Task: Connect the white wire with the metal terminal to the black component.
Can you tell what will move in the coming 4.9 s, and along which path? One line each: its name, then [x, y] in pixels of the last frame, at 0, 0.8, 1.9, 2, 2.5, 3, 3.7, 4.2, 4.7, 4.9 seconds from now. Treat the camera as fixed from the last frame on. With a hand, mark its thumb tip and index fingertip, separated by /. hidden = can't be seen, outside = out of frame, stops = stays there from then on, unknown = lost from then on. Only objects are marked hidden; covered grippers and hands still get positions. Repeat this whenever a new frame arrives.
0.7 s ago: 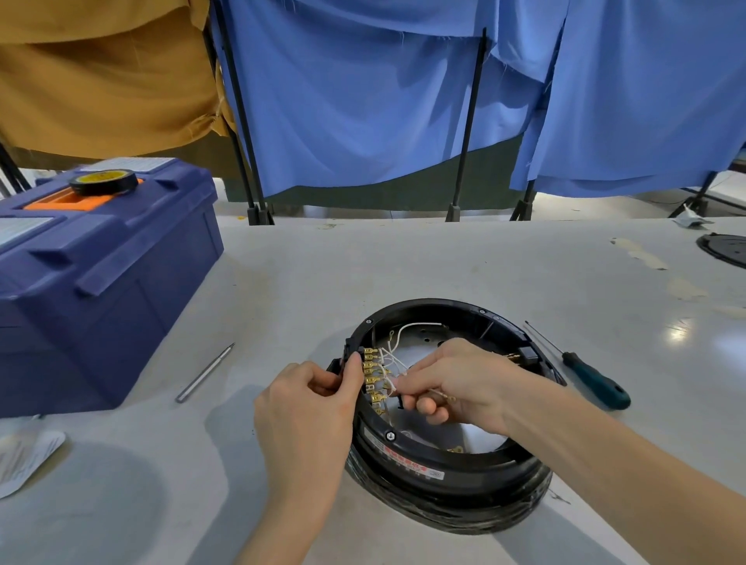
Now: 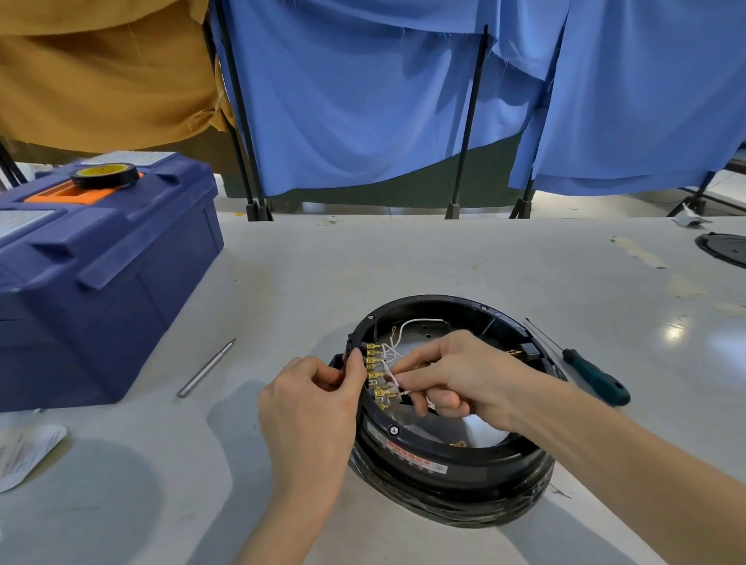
white wire with brass terminal: [400, 390] [428, 377] [395, 383] stops
left hand: [357, 349]/[347, 392] [405, 371]/[408, 365] [358, 349]/[350, 388] [357, 350]/[353, 390] [356, 350]/[352, 396] [356, 350]/[353, 397] [353, 361]/[350, 407] stops
right hand: [397, 386]/[397, 390] [417, 372]/[410, 381] [391, 388]/[391, 389] [390, 384]/[388, 387] [386, 380]/[384, 383] [388, 382]/[384, 387] [382, 390]/[382, 390] [391, 396]/[383, 391] [379, 411]/[384, 412] [377, 414]/[388, 416]

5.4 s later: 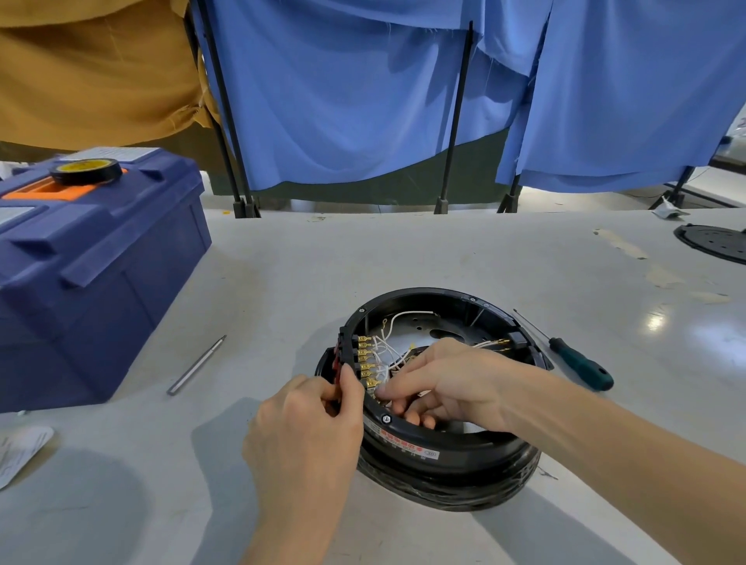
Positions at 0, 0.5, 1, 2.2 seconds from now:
left hand: [354, 365]/[351, 409] [350, 377]/[346, 419] [349, 379]/[344, 420] [342, 382]/[341, 424]
right hand: [375, 402]/[386, 405] [380, 392]/[386, 391] [380, 389]/[390, 391] [384, 398]/[390, 399]

